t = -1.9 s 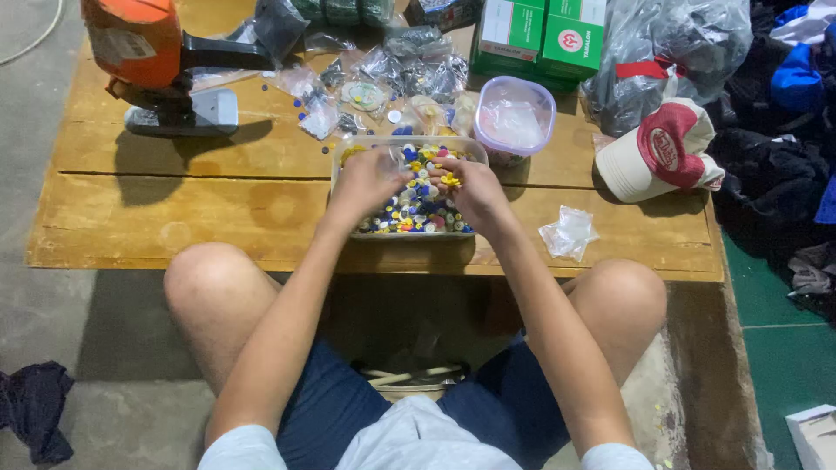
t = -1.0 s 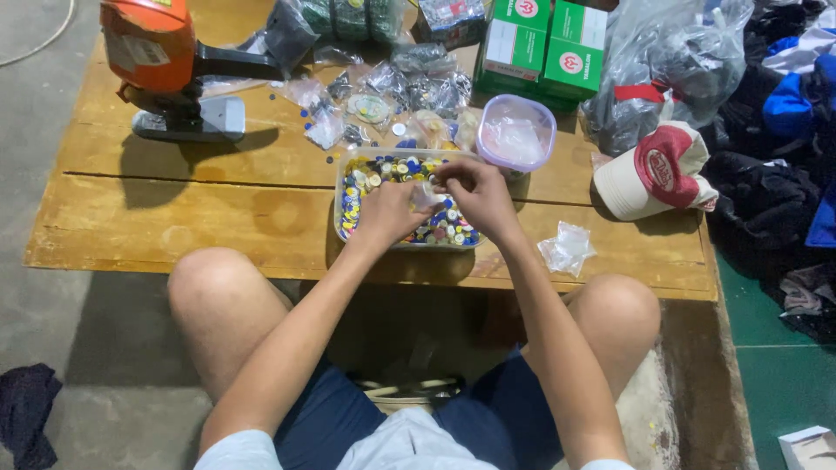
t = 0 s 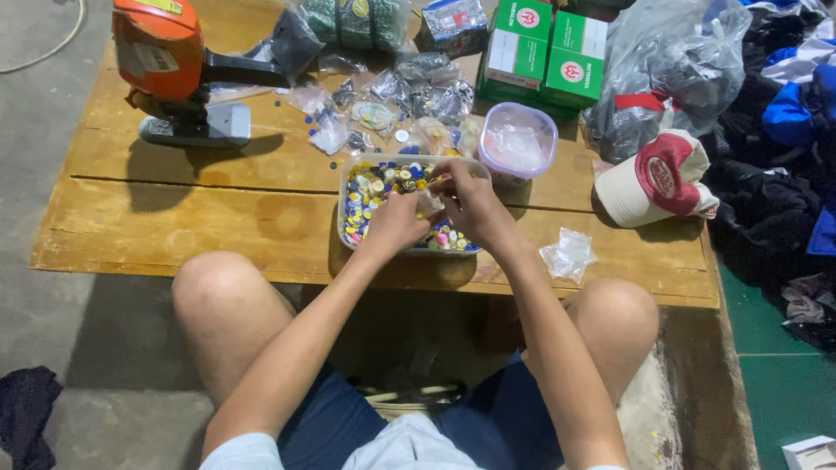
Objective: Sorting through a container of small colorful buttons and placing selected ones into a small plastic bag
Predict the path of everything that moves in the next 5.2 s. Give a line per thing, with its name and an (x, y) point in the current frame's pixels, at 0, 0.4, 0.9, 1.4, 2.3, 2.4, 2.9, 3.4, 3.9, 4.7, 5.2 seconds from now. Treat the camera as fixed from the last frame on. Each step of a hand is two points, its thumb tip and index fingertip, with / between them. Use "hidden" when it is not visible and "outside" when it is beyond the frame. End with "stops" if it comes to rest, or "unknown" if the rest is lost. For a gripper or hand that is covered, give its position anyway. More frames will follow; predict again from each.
small clear plastic bag: (430, 204) (430, 202) (421, 201) (394, 202) hidden hidden hidden hidden hidden hidden hidden
left hand: (431, 223)/(427, 211) (437, 223)/(432, 209) (440, 212)/(431, 203) (399, 219)/(390, 213) (421, 186)/(415, 194) (412, 182)/(411, 192) (400, 177)/(406, 179) (409, 190)/(414, 190) (406, 182)/(412, 184) (412, 172)/(408, 178) (411, 168)/(405, 176)
right hand: (446, 199)/(431, 172) (444, 198)/(440, 171) (454, 178)/(457, 164) (452, 242)/(463, 227) (425, 216)/(428, 204) (436, 205)/(430, 196) (432, 181)/(437, 192) (435, 190)/(433, 206) (425, 212)/(416, 199) (434, 197)/(428, 190) (424, 227)/(418, 218)

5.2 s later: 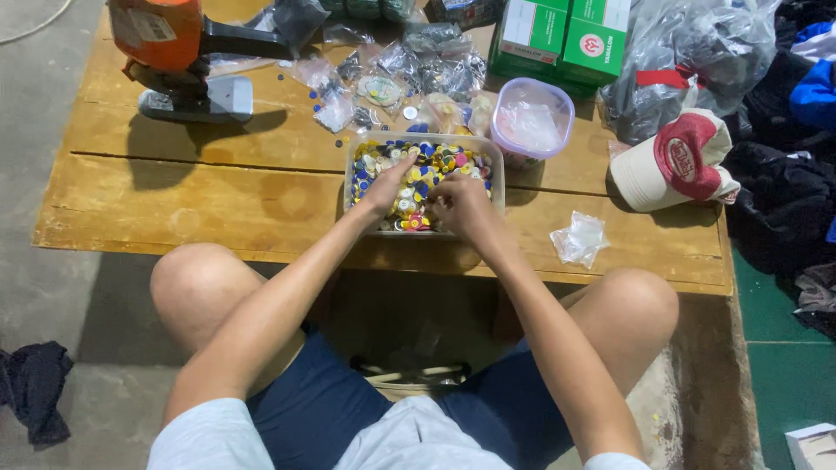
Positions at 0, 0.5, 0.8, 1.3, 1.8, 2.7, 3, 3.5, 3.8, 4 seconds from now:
small clear plastic bag: hidden (411, 167) (409, 169) (409, 168) (416, 197) (414, 175) (405, 164) (424, 206) (429, 205) (416, 174)
left hand: (421, 148)/(414, 156) (441, 161)/(424, 175) (437, 161)/(419, 174) (417, 179)/(418, 183) (416, 206)/(423, 197) (423, 182)/(427, 180) (395, 175)/(413, 157) (422, 214)/(433, 202) (422, 211)/(433, 202) (417, 189)/(419, 176)
right hand: (433, 210)/(428, 200) (432, 219)/(428, 214) (433, 220)/(429, 221) (448, 183)/(446, 176) (479, 161)/(470, 168) (430, 178)/(428, 178) (458, 161)/(454, 159) (466, 153)/(454, 163) (462, 180)/(463, 188) (461, 204)/(460, 193)

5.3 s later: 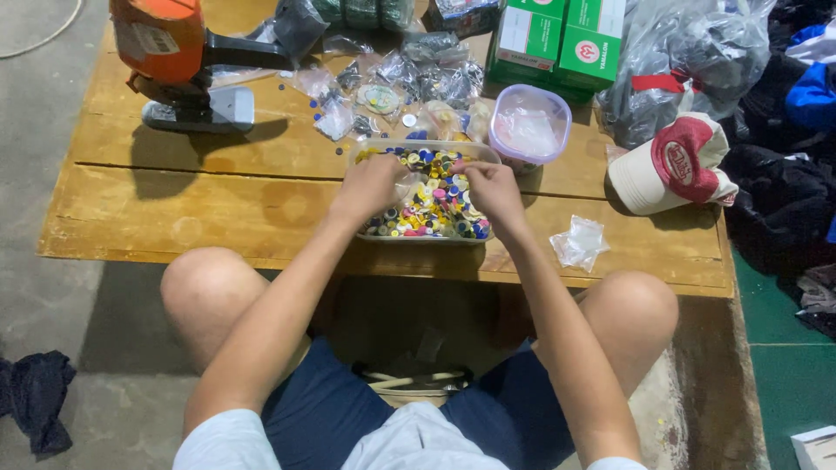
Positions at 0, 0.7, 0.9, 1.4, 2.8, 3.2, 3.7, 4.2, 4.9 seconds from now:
small clear plastic bag: (404, 189) (408, 191) (411, 178) (415, 161) (416, 194) (419, 172) (404, 202) stops
left hand: (397, 197)/(403, 188) (403, 194)/(411, 186) (419, 187)/(421, 179) (437, 166)/(434, 158) (404, 201)/(420, 189) (410, 178)/(423, 164) (401, 212)/(407, 197) (394, 212)/(404, 199) (398, 215)/(398, 204)
right hand: (462, 170)/(447, 167) (425, 197)/(420, 191) (427, 187)/(427, 182) (447, 174)/(444, 180) (445, 155)/(434, 169) (450, 160)/(437, 173) (435, 170)/(434, 194) (419, 221)/(414, 214) (417, 222)/(413, 216)

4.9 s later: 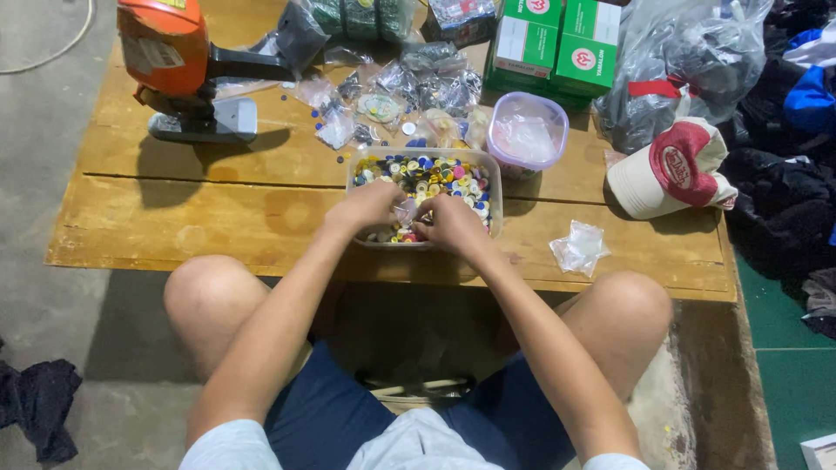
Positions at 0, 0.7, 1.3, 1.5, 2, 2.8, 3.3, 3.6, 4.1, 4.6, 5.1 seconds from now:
small clear plastic bag: (405, 211) (410, 207) (410, 176) (411, 175) (423, 172) (416, 159) (424, 169) (420, 165) (420, 168) (429, 183) (432, 188)
handful of yellow buttons: hidden (473, 188) (445, 203) (447, 199) (445, 200) (450, 192) stops
left hand: (399, 221)/(399, 211) (400, 219)/(402, 212) (429, 180)/(426, 174) (430, 180)/(426, 169) (441, 175)/(440, 171) (426, 168)/(430, 160) (420, 179)/(430, 174) (419, 174)/(434, 165) (429, 175)/(421, 156) (442, 198)/(426, 185) (451, 204)/(434, 180)
right hand: (417, 228)/(414, 222) (480, 171)/(474, 169) (435, 179)/(425, 184) (434, 178)/(430, 182) (438, 178)/(435, 176) (440, 173)/(434, 164) (444, 177)/(433, 171) (438, 171)/(430, 167) (444, 180)/(433, 167) (441, 172)/(435, 165) (442, 180)/(439, 175)

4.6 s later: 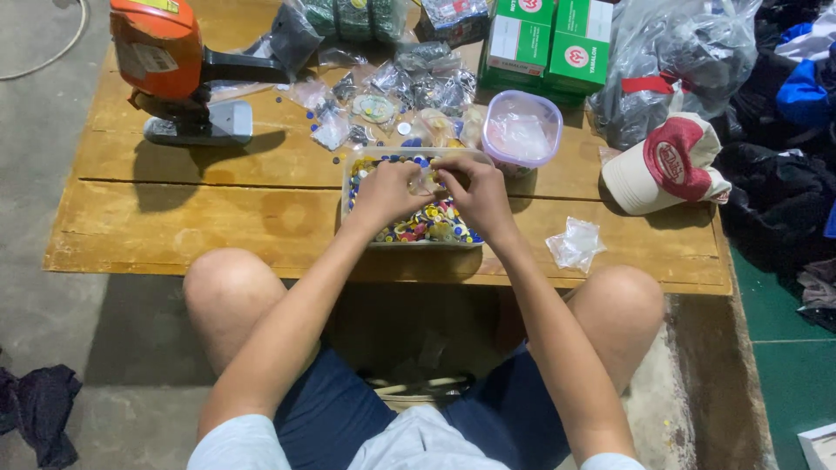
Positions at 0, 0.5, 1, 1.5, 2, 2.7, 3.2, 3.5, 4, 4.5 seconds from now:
small clear plastic bag: (423, 183) (426, 187) (433, 193) (436, 194) (431, 184) (422, 211) stops
handful of yellow buttons: (443, 181) (444, 187) (447, 181) (450, 176) (438, 181) (419, 216) (420, 211) stops
left hand: (436, 198)/(421, 185) (445, 203)/(429, 180) (453, 205)/(436, 190) (448, 203)/(434, 190) (443, 197)/(430, 186) (440, 227)/(427, 203) (442, 204)/(420, 199) stops
right hand: (435, 172)/(428, 165) (436, 180)/(433, 175) (465, 183)/(450, 162) (449, 180)/(436, 157) (447, 186)/(426, 158) (450, 194)/(431, 171) (447, 214)/(447, 210) (460, 242)/(462, 228) (451, 231)/(453, 219) (456, 229)/(454, 226)

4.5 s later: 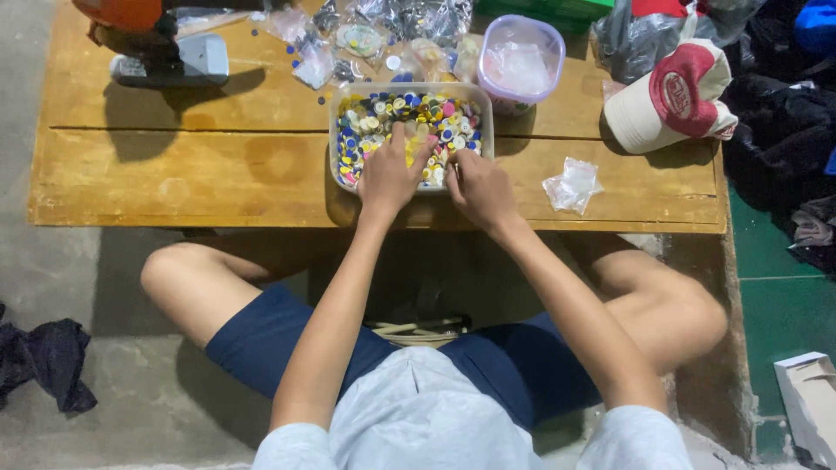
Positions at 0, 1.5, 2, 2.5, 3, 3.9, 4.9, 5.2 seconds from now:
small clear plastic bag: (415, 144) (402, 142) (398, 132) (393, 142) (391, 142) (408, 168) (383, 143) (378, 142)
clear rectangular tub of colorful buttons: (411, 137) (418, 148) (418, 149) (415, 155) stops
handful of yellow buttons: (414, 148) (398, 150) (393, 140) (388, 154) (393, 160) (401, 172) hidden hidden
left hand: (438, 142)/(411, 139) (424, 142)/(410, 134) (410, 147)/(406, 126) (408, 144)/(404, 139) (391, 135)/(401, 122) (425, 181)/(421, 144) (389, 130)/(397, 131) (384, 132)/(391, 131)
right hand: (450, 169)/(448, 166) (437, 147)/(436, 127) (429, 172)/(427, 156) (424, 183)/(424, 162) (430, 169)/(429, 160) (432, 158)/(429, 152) (436, 159)/(446, 129) (425, 166)/(424, 141)

